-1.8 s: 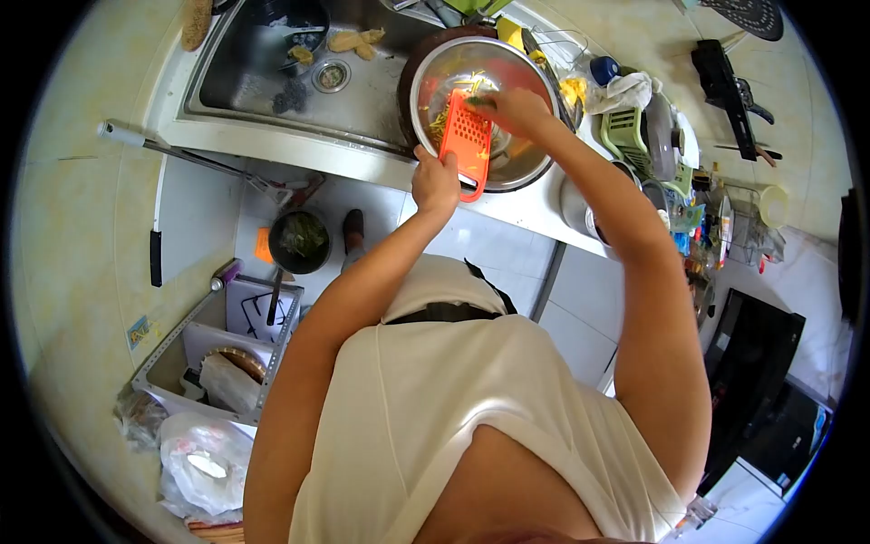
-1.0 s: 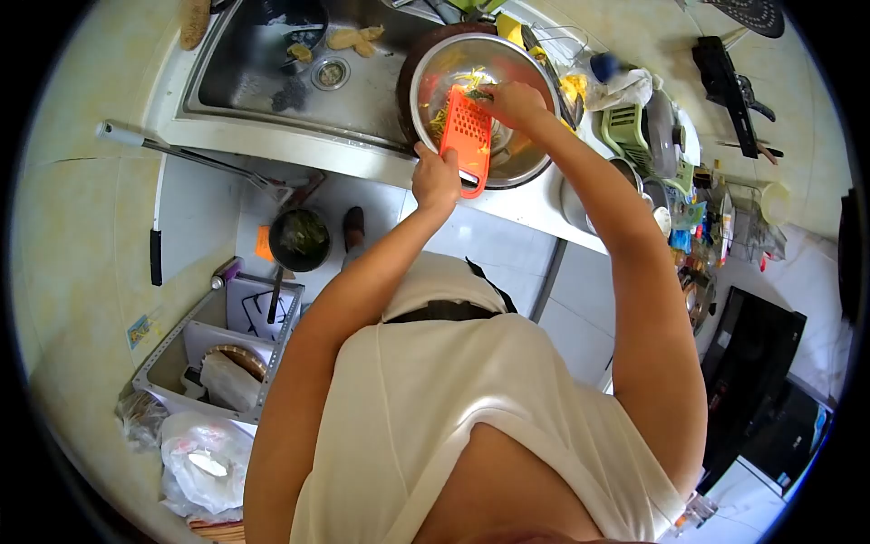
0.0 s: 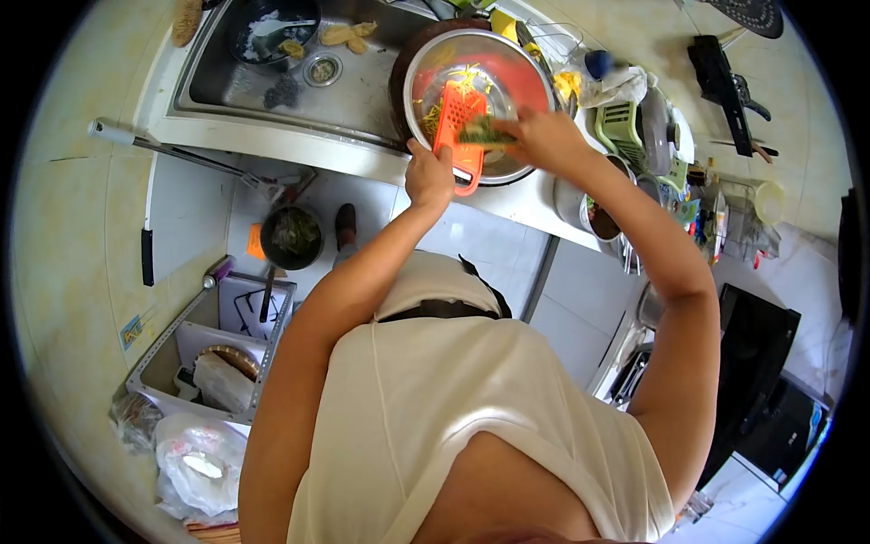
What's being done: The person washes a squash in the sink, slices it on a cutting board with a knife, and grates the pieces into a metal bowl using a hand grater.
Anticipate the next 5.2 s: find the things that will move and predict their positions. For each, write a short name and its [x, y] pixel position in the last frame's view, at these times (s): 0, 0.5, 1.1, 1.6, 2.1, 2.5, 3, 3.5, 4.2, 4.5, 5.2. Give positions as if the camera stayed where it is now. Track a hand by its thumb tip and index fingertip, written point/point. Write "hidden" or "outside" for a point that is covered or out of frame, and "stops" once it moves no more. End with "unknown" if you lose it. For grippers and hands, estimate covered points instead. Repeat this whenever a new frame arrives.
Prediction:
green-skinned yellow squash piece: [485, 132] [476, 107] [492, 68] [487, 94] [486, 108] [483, 90] [492, 107] [501, 118] [479, 84] [475, 99] [479, 111]
right hand: [511, 149]/[495, 122] [501, 109]/[496, 105] [480, 69]/[512, 52] [504, 73]/[512, 68] [499, 73]/[496, 73] [498, 54]/[492, 55] [508, 74]/[495, 77] [506, 95]/[496, 95] [486, 43]/[480, 45] [490, 60]/[479, 63] [495, 76]/[482, 85]

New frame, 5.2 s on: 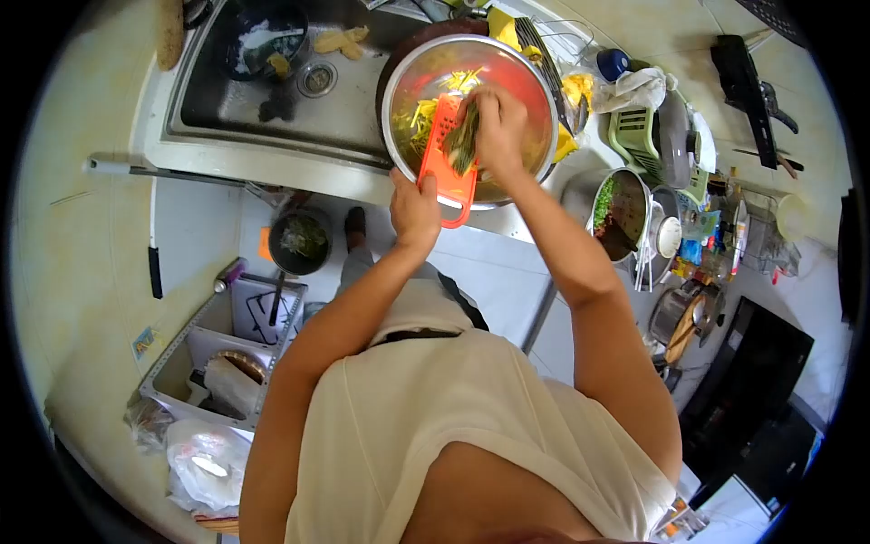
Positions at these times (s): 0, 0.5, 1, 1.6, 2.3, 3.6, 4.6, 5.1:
green-skinned yellow squash piece: [464, 135] [466, 149] [464, 129] [472, 102] [462, 137] [464, 146] [462, 121] [460, 114]
right hand: [481, 94]/[468, 103] [482, 98]/[472, 101] [480, 86]/[471, 91] [489, 60]/[477, 69] [472, 91]/[468, 94] [475, 97]/[468, 101] [473, 75]/[465, 77] [466, 67]/[459, 71]

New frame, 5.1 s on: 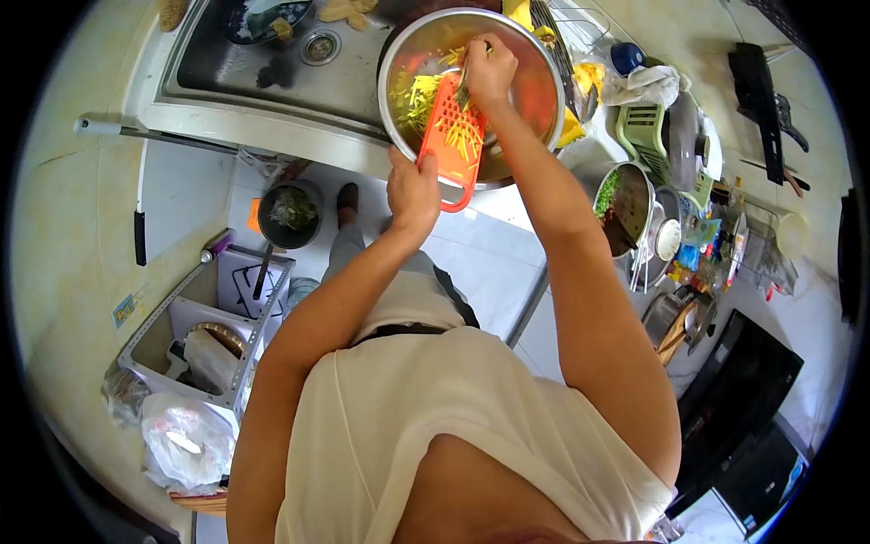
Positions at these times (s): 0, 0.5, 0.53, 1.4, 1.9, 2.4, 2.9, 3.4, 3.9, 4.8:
orange hand grater: [451, 140] [455, 146] [456, 146] [442, 110] [438, 120] [439, 151] [444, 139] stops
green-skinned yellow squash piece: [465, 87] [478, 87] [482, 84] [513, 135] [526, 121] [489, 153] [465, 133] [462, 135] [456, 112] [462, 102]
left hand: [427, 152]/[394, 149] [431, 156]/[404, 153] [430, 157]/[403, 153] [426, 96]/[422, 85] [426, 116]/[413, 98] [430, 165]/[424, 173] [431, 155]/[422, 152] [433, 154]/[418, 159] stops
right hand: [476, 39]/[468, 44] [484, 46]/[485, 49] [487, 42]/[490, 46] [514, 138]/[527, 114] [520, 120]/[547, 115] [488, 136]/[509, 118] [466, 110]/[478, 103] [470, 100]/[474, 100] [464, 75]/[470, 76] [471, 60]/[476, 69]

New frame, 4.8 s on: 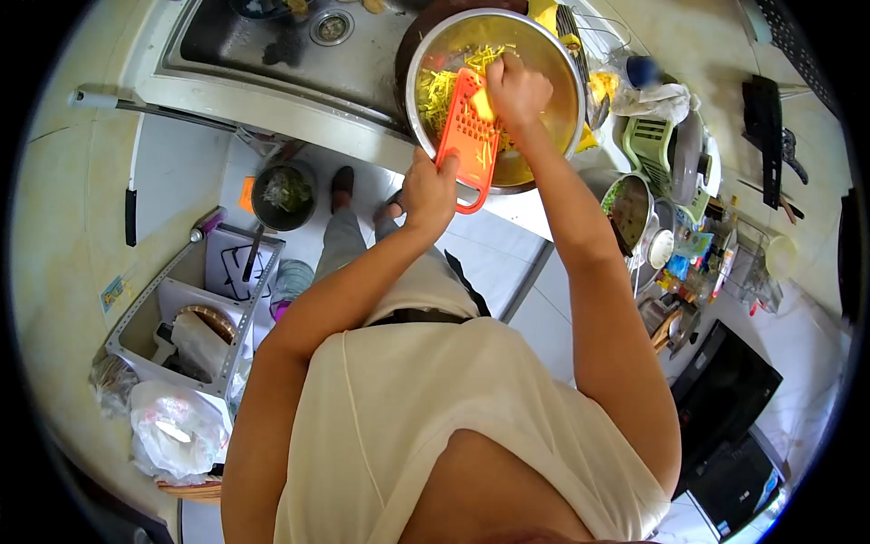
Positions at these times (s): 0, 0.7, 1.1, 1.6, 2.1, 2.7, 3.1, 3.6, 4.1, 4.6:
green-skinned yellow squash piece: [484, 101] [500, 83] [504, 142] [482, 141] [488, 113] [489, 82] [492, 81] [491, 72] [488, 95] [492, 117]
right hand: [499, 60]/[501, 69] [498, 86]/[516, 59] [502, 163]/[514, 116] [489, 147]/[494, 137] [486, 125]/[502, 122] [483, 77]/[495, 79] [490, 82]/[496, 83] [490, 75]/[492, 78] [492, 92]/[498, 97] [490, 111]/[495, 107]

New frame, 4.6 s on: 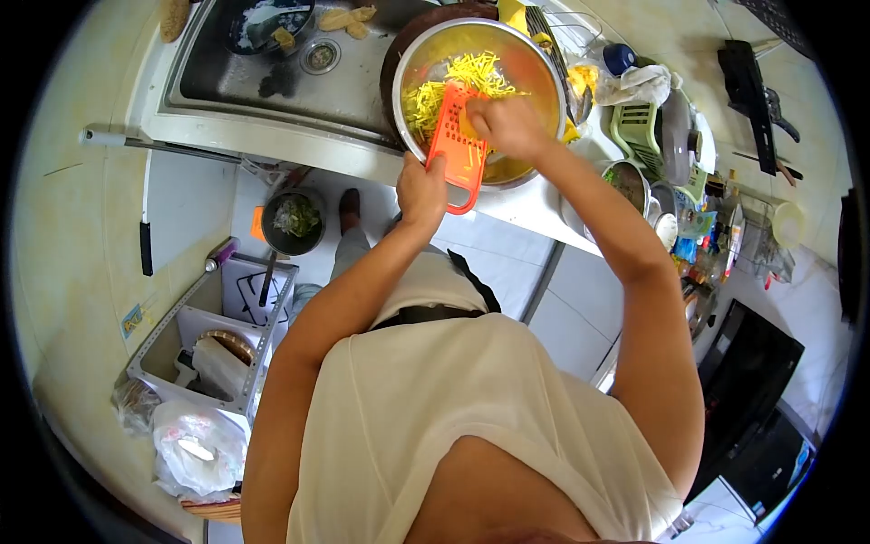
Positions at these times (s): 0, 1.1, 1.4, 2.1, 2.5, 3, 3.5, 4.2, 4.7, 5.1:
orange hand grater: [458, 144] [455, 143] [459, 144] [456, 143] [457, 144] [457, 145] [457, 145] [460, 148] [467, 109] [467, 149]
green-skinned yellow squash piece: [472, 122] [468, 103] [464, 150] [451, 73] [457, 81] [450, 74] [451, 71] [519, 83] [452, 126] [533, 117]
left hand: [440, 152]/[423, 160] [436, 155]/[424, 161] [440, 150]/[428, 156] [433, 153]/[425, 159] [435, 153]/[429, 154] [436, 152]/[429, 154] [434, 151]/[427, 154] [434, 148]/[421, 142] [428, 100]/[433, 103] [448, 161]/[434, 159]
right hand: [469, 117]/[473, 113] [461, 110]/[464, 102] [467, 153]/[467, 142] [457, 84]/[457, 74] [459, 94]/[459, 86] [461, 85]/[456, 73] [460, 80]/[457, 67] [512, 87]/[519, 77] [451, 140]/[455, 123] [523, 120]/[525, 109]

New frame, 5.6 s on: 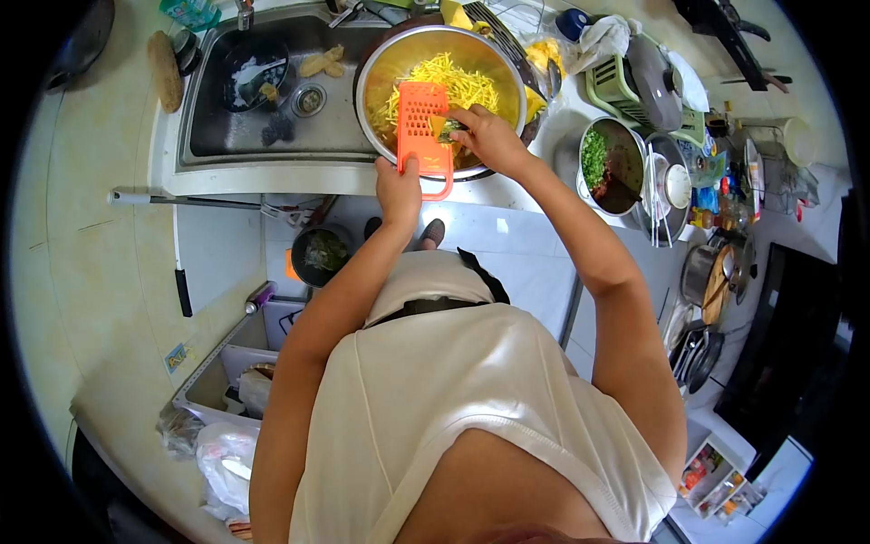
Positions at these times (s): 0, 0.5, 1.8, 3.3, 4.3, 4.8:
green-skinned yellow squash piece: [449, 129] [437, 119] [426, 94] [425, 89] hidden hidden
right hand: [454, 136]/[448, 118] [439, 123]/[436, 108] [425, 100]/[428, 89] [420, 92]/[420, 83] [406, 115]/[395, 85] [402, 88]/[401, 63]

